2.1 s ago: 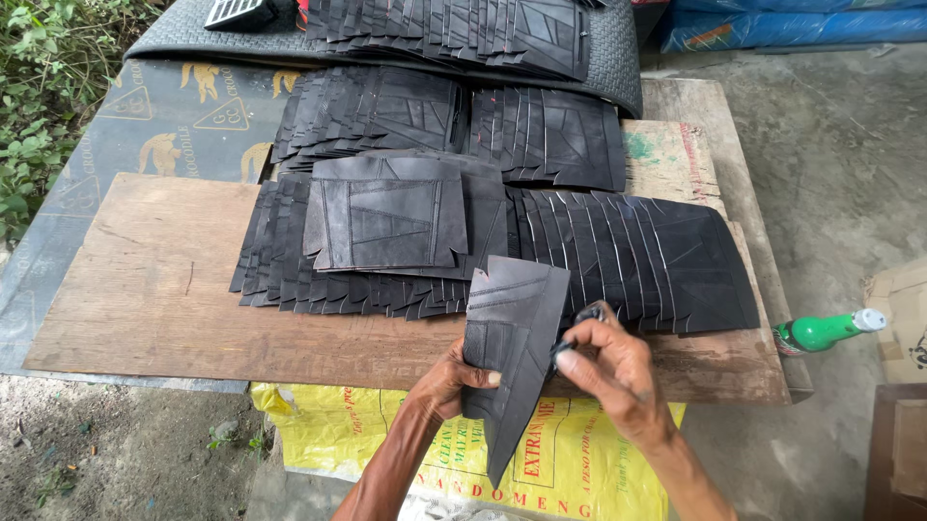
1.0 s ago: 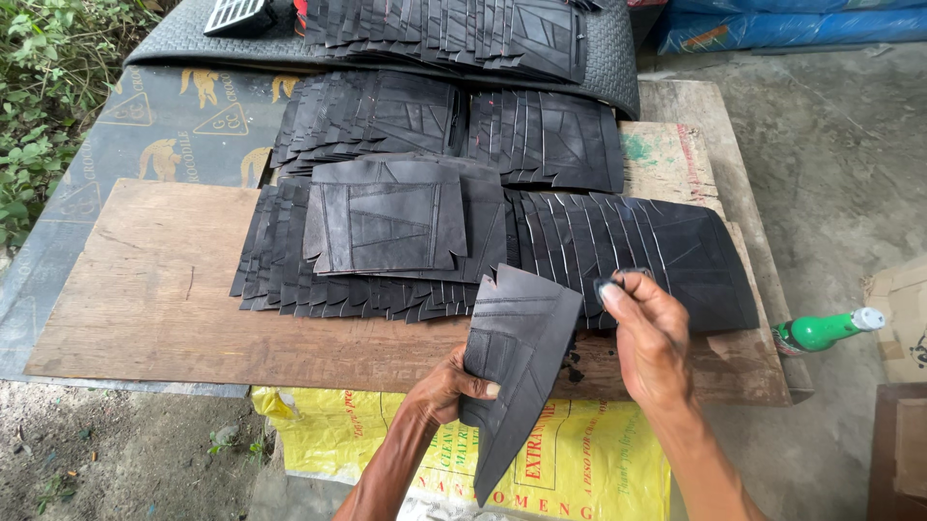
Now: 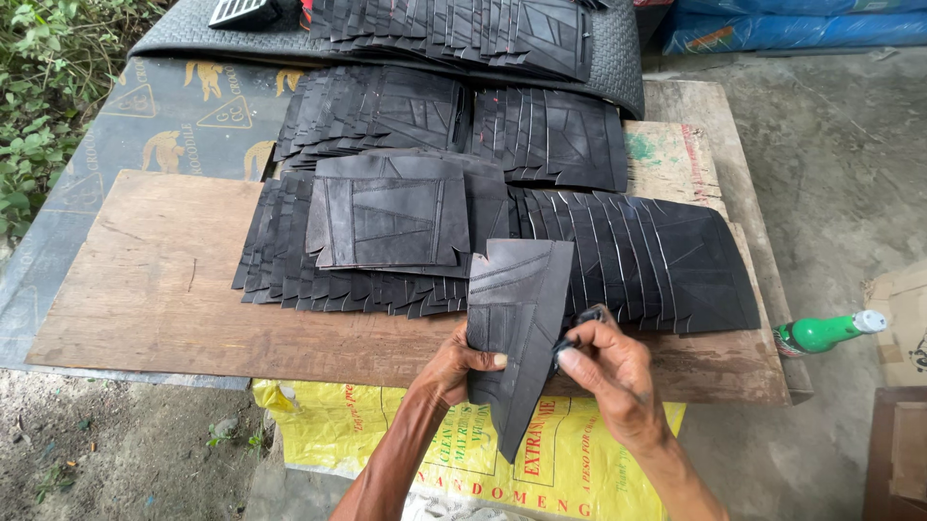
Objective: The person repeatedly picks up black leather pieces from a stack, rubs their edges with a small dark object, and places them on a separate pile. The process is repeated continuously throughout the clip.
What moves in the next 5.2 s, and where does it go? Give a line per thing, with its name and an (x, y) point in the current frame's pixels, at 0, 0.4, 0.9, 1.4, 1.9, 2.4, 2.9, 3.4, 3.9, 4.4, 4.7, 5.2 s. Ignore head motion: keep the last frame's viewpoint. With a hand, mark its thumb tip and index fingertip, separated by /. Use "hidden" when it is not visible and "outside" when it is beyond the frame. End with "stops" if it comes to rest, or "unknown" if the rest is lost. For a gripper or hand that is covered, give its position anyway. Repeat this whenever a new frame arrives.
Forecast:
black patchwork leather piece: (517, 333) (505, 304) (548, 240) (623, 146) (606, 148) (592, 147) stops
black patchwork leather piece: (391, 213) (391, 213) (391, 213) (391, 213) (391, 213) (391, 213) (382, 222) (350, 244) (328, 256) (454, 317) (508, 353) (513, 364)
small dark edge applicator: (565, 350) (549, 369) (581, 380) (549, 384) (543, 390) (571, 362) (541, 346) (538, 359) (541, 354) (570, 330) (575, 305) (583, 287)
left hand: (504, 359)/(509, 325) (498, 339)/(494, 308) (519, 254)/(508, 219) (603, 159)/(593, 136) (593, 154)/(571, 134) (460, 207)/(438, 167) (369, 258)/(297, 215) (324, 273)/(288, 262) (322, 278)/(312, 262) (450, 342)/(438, 317) (504, 370)/(505, 338) (501, 389)/(504, 355)
right hand: (566, 359)/(562, 356) (549, 378)/(547, 379) (577, 384)/(575, 388) (554, 387)/(558, 388) (542, 393)/(546, 391) (572, 369)/(570, 367) (549, 361)/(538, 357) (538, 375)/(536, 355) (540, 375)/(539, 357) (576, 341)/(571, 328) (579, 311)/(576, 299) (589, 299)/(586, 287)

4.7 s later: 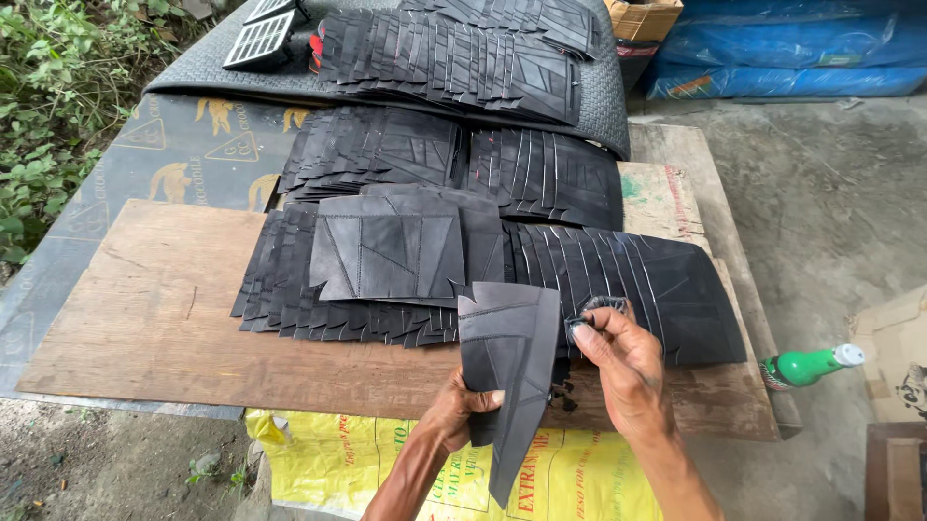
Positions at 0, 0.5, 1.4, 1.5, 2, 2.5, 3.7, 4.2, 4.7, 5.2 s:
black patchwork leather piece: (508, 376) (513, 388) (516, 393) (518, 392) (510, 376) (508, 368) (499, 334) (497, 322) (497, 316) (488, 305)
small dark edge applicator: (577, 329) (584, 311) (590, 320) (589, 329) (559, 373) (558, 366) (552, 354) (549, 354) (550, 354) (536, 388)
left hand: (507, 393)/(507, 361) (503, 412)/(505, 379) (501, 411)/(504, 374) (502, 412)/(505, 373) (499, 399)/(499, 367) (501, 388)/(500, 359) (503, 354)/(500, 335) (500, 344)/(499, 328) (504, 339)/(504, 327) (498, 331)/(494, 315)
right hand: (580, 334)/(577, 322) (589, 323)/(586, 311) (595, 328)/(594, 321) (595, 332)/(593, 323) (564, 377)/(563, 378) (561, 374)/(560, 372) (557, 357)/(553, 357) (554, 360)/(549, 360) (553, 361)/(550, 362) (539, 400)/(541, 401)

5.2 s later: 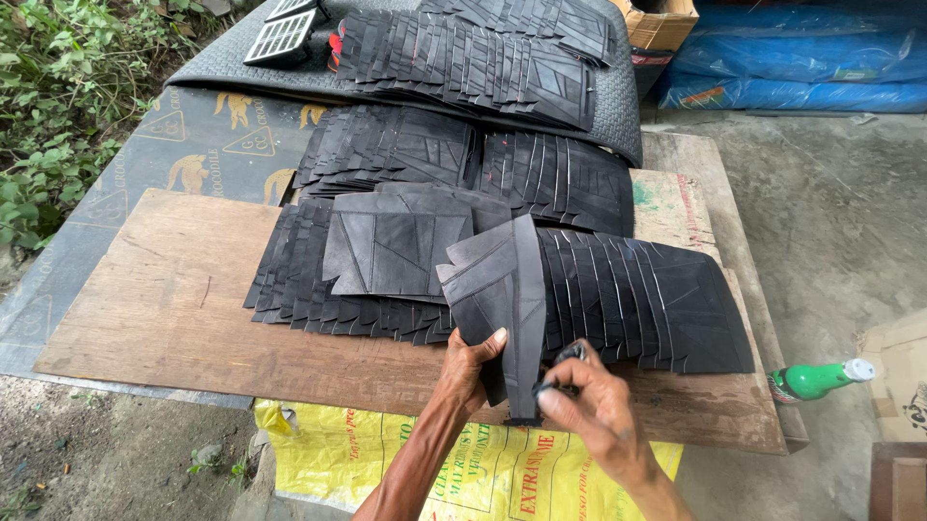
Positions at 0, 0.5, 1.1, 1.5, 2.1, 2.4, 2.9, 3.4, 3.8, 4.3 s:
black patchwork leather piece: (497, 307) (503, 311) (498, 308) (496, 314) (470, 321) (498, 331) (513, 332) (505, 319) stops
small dark edge applicator: (545, 391) (565, 350) (546, 385) (589, 351) (554, 376) (572, 363) (562, 364) (553, 376) stops
left hand: (507, 332)/(504, 317) (510, 337)/(510, 324) (507, 334)/(506, 321) (504, 349)/(500, 328) (473, 350)/(468, 332) (499, 359)/(493, 336) (512, 355)/(508, 336) (508, 348)/(503, 329) stops
right hand: (547, 402)/(549, 403) (569, 354)/(562, 347) (547, 393)/(545, 397) (586, 363)/(585, 353) (562, 395)/(550, 385) (573, 371)/(566, 363) (567, 373)/(562, 364) (557, 388)/(552, 387) (550, 395)/(545, 395) (550, 390)/(547, 390)

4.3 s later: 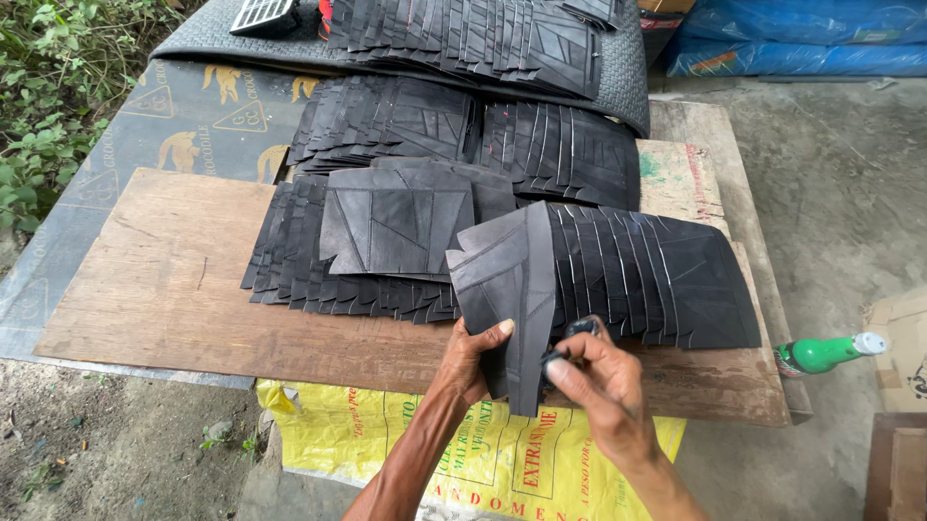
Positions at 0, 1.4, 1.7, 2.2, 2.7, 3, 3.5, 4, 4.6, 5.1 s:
black patchwork leather piece: (505, 295) (529, 354) (535, 363) (527, 337) (496, 288) (589, 234) (633, 176) (620, 168) (611, 167) (611, 167)
small dark edge applicator: (552, 362) (615, 316) (618, 301) (570, 376) (559, 416) (595, 403) (565, 405) (554, 409) (552, 407) (551, 366)
left hand: (511, 326)/(506, 307) (520, 371)/(524, 341) (523, 379)/(526, 346) (521, 354)/(520, 329) (496, 317)/(485, 300) (562, 243)/(554, 216) (617, 172)/(604, 156) (612, 159)/(588, 138) (600, 158)/(598, 110) (366, 255)/(304, 227)
right hand: (553, 372)/(550, 372) (625, 325)/(620, 312) (625, 312)/(621, 300) (573, 385)/(568, 384) (576, 409)/(571, 410) (600, 410)/(598, 412) (560, 408)/(559, 404) (553, 416)/(552, 411) (555, 408)/(553, 400) (555, 374)/(558, 362)

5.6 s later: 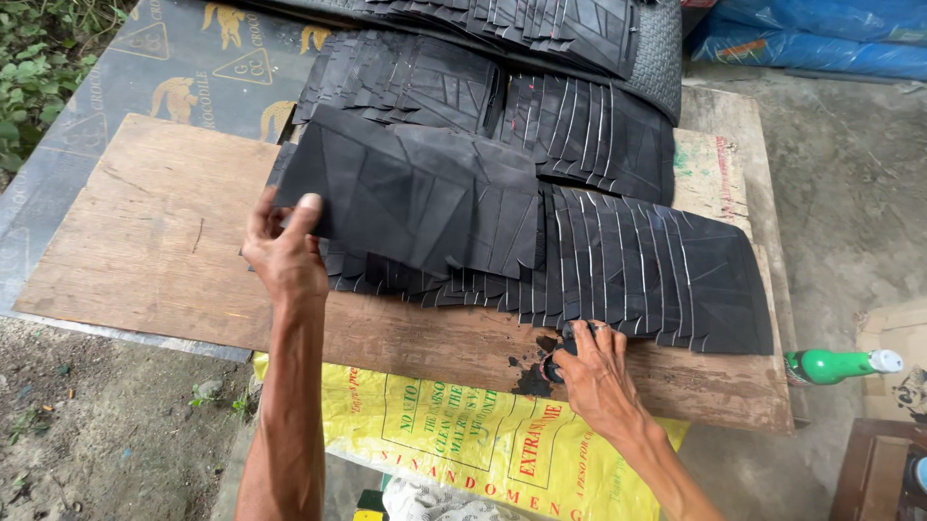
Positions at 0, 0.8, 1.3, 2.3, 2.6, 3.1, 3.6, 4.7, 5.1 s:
black patchwork leather piece: (377, 192) (354, 245) (408, 268) (506, 288) (511, 293) (506, 288) (513, 308) (516, 356) (523, 372)
small dark edge applicator: (565, 349) (553, 366) (558, 360) (561, 386) (568, 370) (563, 387) (571, 365) (615, 344) (612, 329)
left hand: (314, 205)/(275, 196) (335, 271)/(330, 254) (385, 295)/(374, 260) (507, 326)/(508, 300) (511, 329)/(511, 302) (507, 327)/(508, 297) (511, 343)/(515, 310) (503, 376)/(512, 338) (508, 389)/(517, 351)
right hand: (563, 372)/(561, 361) (556, 376)/(556, 358) (559, 373)/(560, 358) (564, 395)/(558, 389) (575, 385)/(567, 381) (567, 394)/(560, 394) (577, 370)/(570, 367) (620, 354)/(614, 351) (613, 343)/(605, 342)

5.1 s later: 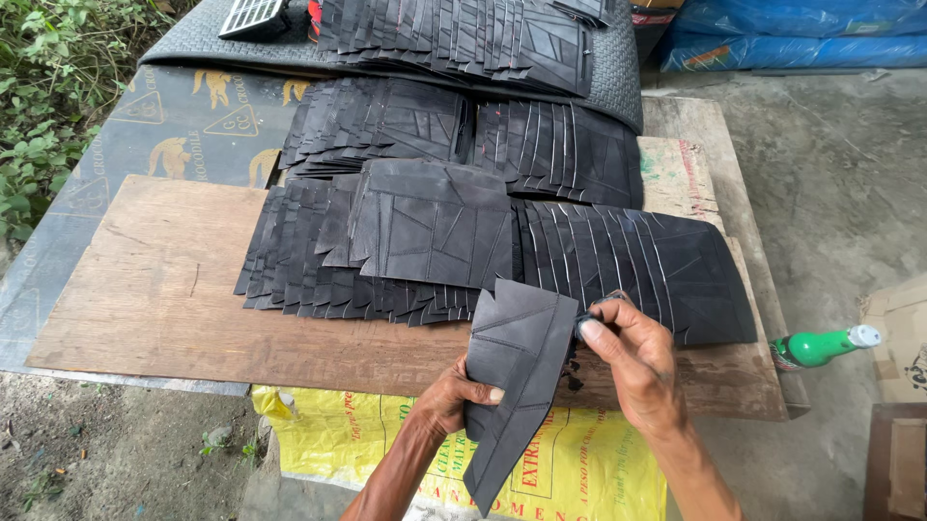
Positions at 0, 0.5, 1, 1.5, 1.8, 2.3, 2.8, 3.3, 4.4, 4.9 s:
black patchwork leather piece: (517, 379) (512, 383) (475, 379) (475, 378) (495, 386) (498, 388) (500, 388) (497, 371) (494, 349) (497, 349)
small dark edge applicator: (584, 323) (601, 314) (554, 359) (552, 361) (581, 326) (573, 323) (571, 319) (548, 355) stops
left hand: (498, 394)/(506, 357) (493, 398)/(504, 357) (456, 394)/(463, 354) (457, 392)/(464, 353) (478, 400)/(488, 357) (478, 402)/(489, 360) (481, 402)/(490, 360) (482, 387)/(490, 354) (481, 369)/(485, 332) (485, 370)/(491, 335)
right hand: (585, 335)/(579, 336) (604, 322)/(598, 314) (570, 374)/(557, 365) (555, 370)/(556, 358) (591, 337)/(585, 325) (579, 331)/(577, 323) (575, 331)/(573, 326) (550, 371)/(548, 367) (546, 367)/(541, 362) (552, 352)/(546, 347)

